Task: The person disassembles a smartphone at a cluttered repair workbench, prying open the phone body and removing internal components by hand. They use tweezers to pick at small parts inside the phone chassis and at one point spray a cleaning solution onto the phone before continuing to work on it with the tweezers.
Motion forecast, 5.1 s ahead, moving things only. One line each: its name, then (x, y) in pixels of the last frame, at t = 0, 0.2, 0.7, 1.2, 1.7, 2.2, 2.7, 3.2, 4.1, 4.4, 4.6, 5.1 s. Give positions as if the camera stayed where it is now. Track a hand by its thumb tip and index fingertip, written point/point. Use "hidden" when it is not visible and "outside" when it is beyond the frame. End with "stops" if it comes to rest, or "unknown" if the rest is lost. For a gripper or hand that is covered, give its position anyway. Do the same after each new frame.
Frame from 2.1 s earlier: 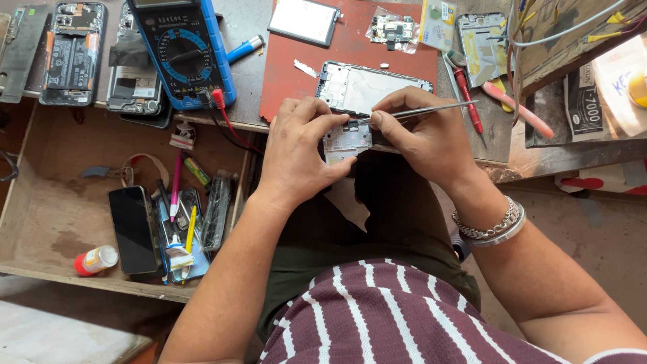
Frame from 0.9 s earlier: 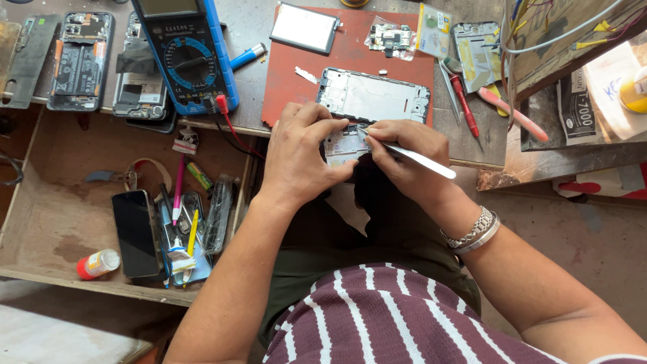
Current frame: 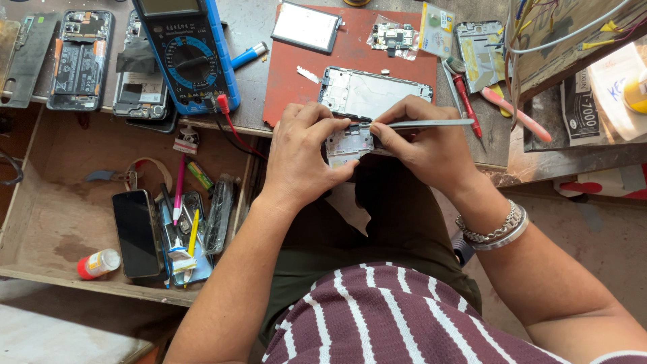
metal tweezers: (419, 124) (416, 110) (411, 153) (408, 163) (417, 154) (414, 130) (411, 147) (406, 162) (403, 168) (398, 169) (398, 172) (408, 172)
right hand: (375, 128)/(382, 124) (373, 126)/(380, 121) (371, 146)/(379, 133) (373, 149)/(379, 139) (376, 144)/(382, 133) (375, 133)/(383, 125) (370, 143)/(378, 131) (371, 153)/(375, 139) (375, 150)/(380, 144) (372, 154)/(375, 150) (372, 158)/(374, 151) (377, 161)/(383, 153)

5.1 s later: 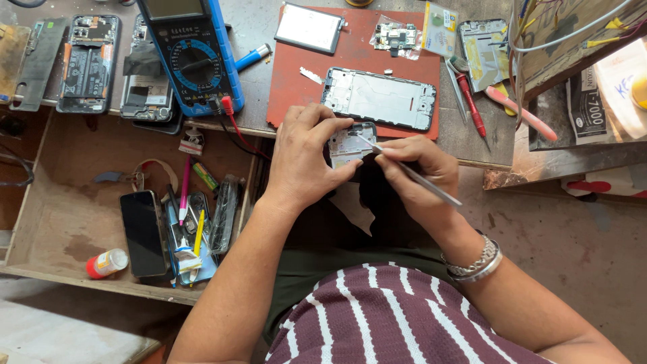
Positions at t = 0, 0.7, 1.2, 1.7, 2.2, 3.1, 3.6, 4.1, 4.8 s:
metal tweezers: (410, 172) (471, 138) (469, 87) (398, 18) (385, 22) (383, 20) (381, 21) (383, 24) (385, 29)
small phone frame section with metal plate: (351, 144) (282, 97) (289, 99) (285, 93) stops
tiny dark mesh piece: hidden (396, 106) (384, 86) (338, 65) hidden hidden hidden hidden hidden
left hand: (354, 162)/(349, 123) (308, 106)/(259, 82) (318, 105)/(276, 78) (358, 138)/(361, 125) (358, 136)/(360, 121) (358, 135)/(359, 122) (359, 129)/(358, 115) (343, 114)/(336, 95) (340, 116)/(336, 106)
right hand: (380, 161)/(385, 153) (438, 130)/(452, 119) (435, 91)/(431, 79) (368, 34)/(371, 36) (357, 40)/(361, 40) (354, 42)/(358, 41) (352, 45)/(357, 42) (351, 46)/(356, 48) (351, 53)/(359, 51)

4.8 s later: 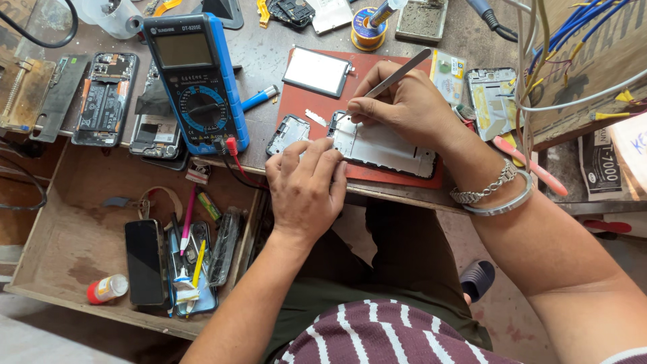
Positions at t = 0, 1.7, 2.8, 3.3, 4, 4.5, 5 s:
metal tweezers: (389, 82) (384, 86) (384, 86) (382, 88) (383, 92) (383, 93) (386, 87)

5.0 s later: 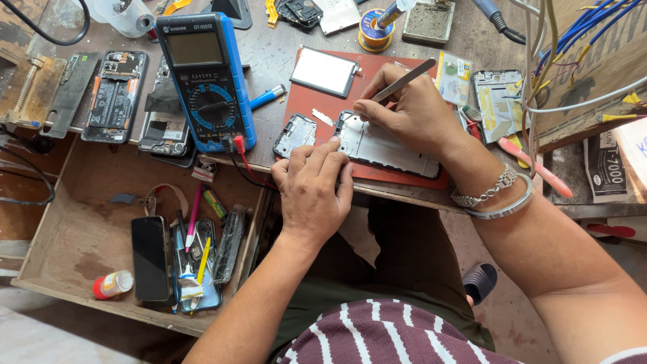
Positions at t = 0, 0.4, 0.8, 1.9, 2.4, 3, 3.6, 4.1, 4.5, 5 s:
metal tweezers: (393, 87) (418, 75) (465, 110) (435, 98) (375, 115) (359, 127) stops
left hand: (348, 169)/(345, 160) (346, 170)/(343, 161) (347, 177)/(344, 171) (344, 183)/(341, 182) stops
right hand: (358, 106)/(370, 101) (374, 89)/(388, 82) (423, 108)/(424, 99) (398, 113)/(411, 99) (353, 125)/(357, 114) (352, 129)/(346, 125) (354, 129)/(347, 130) (349, 119)/(345, 121) (351, 125)/(345, 121) (343, 127)/(345, 118)

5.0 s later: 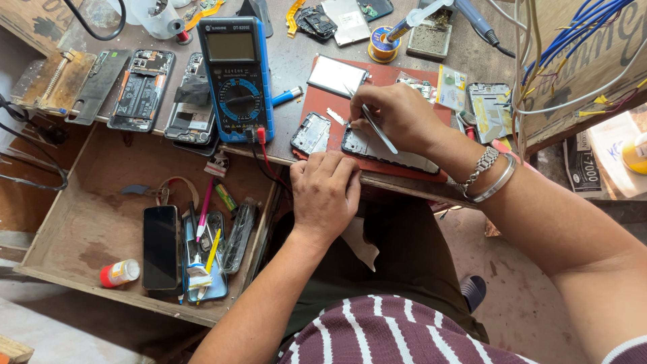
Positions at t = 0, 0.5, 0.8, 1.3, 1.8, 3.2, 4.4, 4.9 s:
metal tweezers: (372, 121) (375, 131) (380, 116) (375, 121) (371, 119) (376, 114) (398, 122) (420, 138)
right hand: (357, 122)/(360, 114) (373, 123)/(364, 124) (363, 118)/(364, 114) (358, 124)/(363, 115) (352, 124)/(361, 113) (354, 119)/(360, 112) (379, 126)/(377, 114) (395, 169)/(412, 132)

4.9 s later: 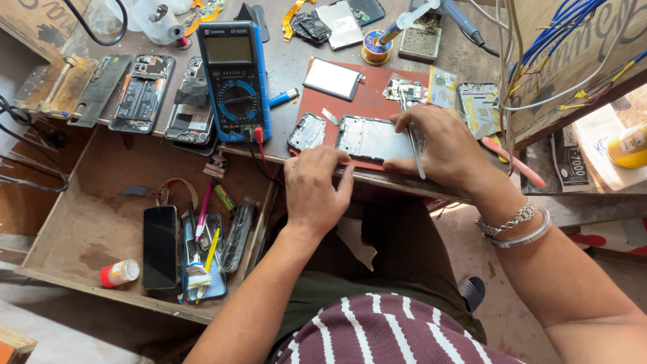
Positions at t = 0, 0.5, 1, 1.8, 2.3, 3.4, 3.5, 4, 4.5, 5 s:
metal tweezers: (411, 134) (431, 144) (432, 152) (431, 137) (436, 142) (421, 177) (421, 179) (417, 198) (413, 211) (410, 211)
small phone frame section with metal plate: (306, 133) hidden hidden (307, 133) (304, 134) (367, 181) (366, 182) (362, 189) (365, 192) (375, 187)
phone display assembly with silver back: (382, 140) (392, 142) (391, 148) (398, 138) stops
left hand: (351, 166)/(345, 158) (346, 145)/(349, 135) (347, 153)/(346, 146) (317, 144)/(307, 128) (314, 156)/(282, 111) (355, 188)/(338, 151) (354, 188)/(337, 153) (346, 181)/(347, 162) (353, 181)/(357, 164) (377, 205)/(367, 163)
right hand: (388, 165)/(404, 128) (395, 163)/(424, 146) (396, 170)/(423, 155) (403, 163)/(421, 130) (404, 157)/(427, 130) (391, 179)/(409, 166) (389, 181)/(407, 167) (386, 203)/(402, 187) (379, 217)/(399, 202) (378, 214)/(399, 201)

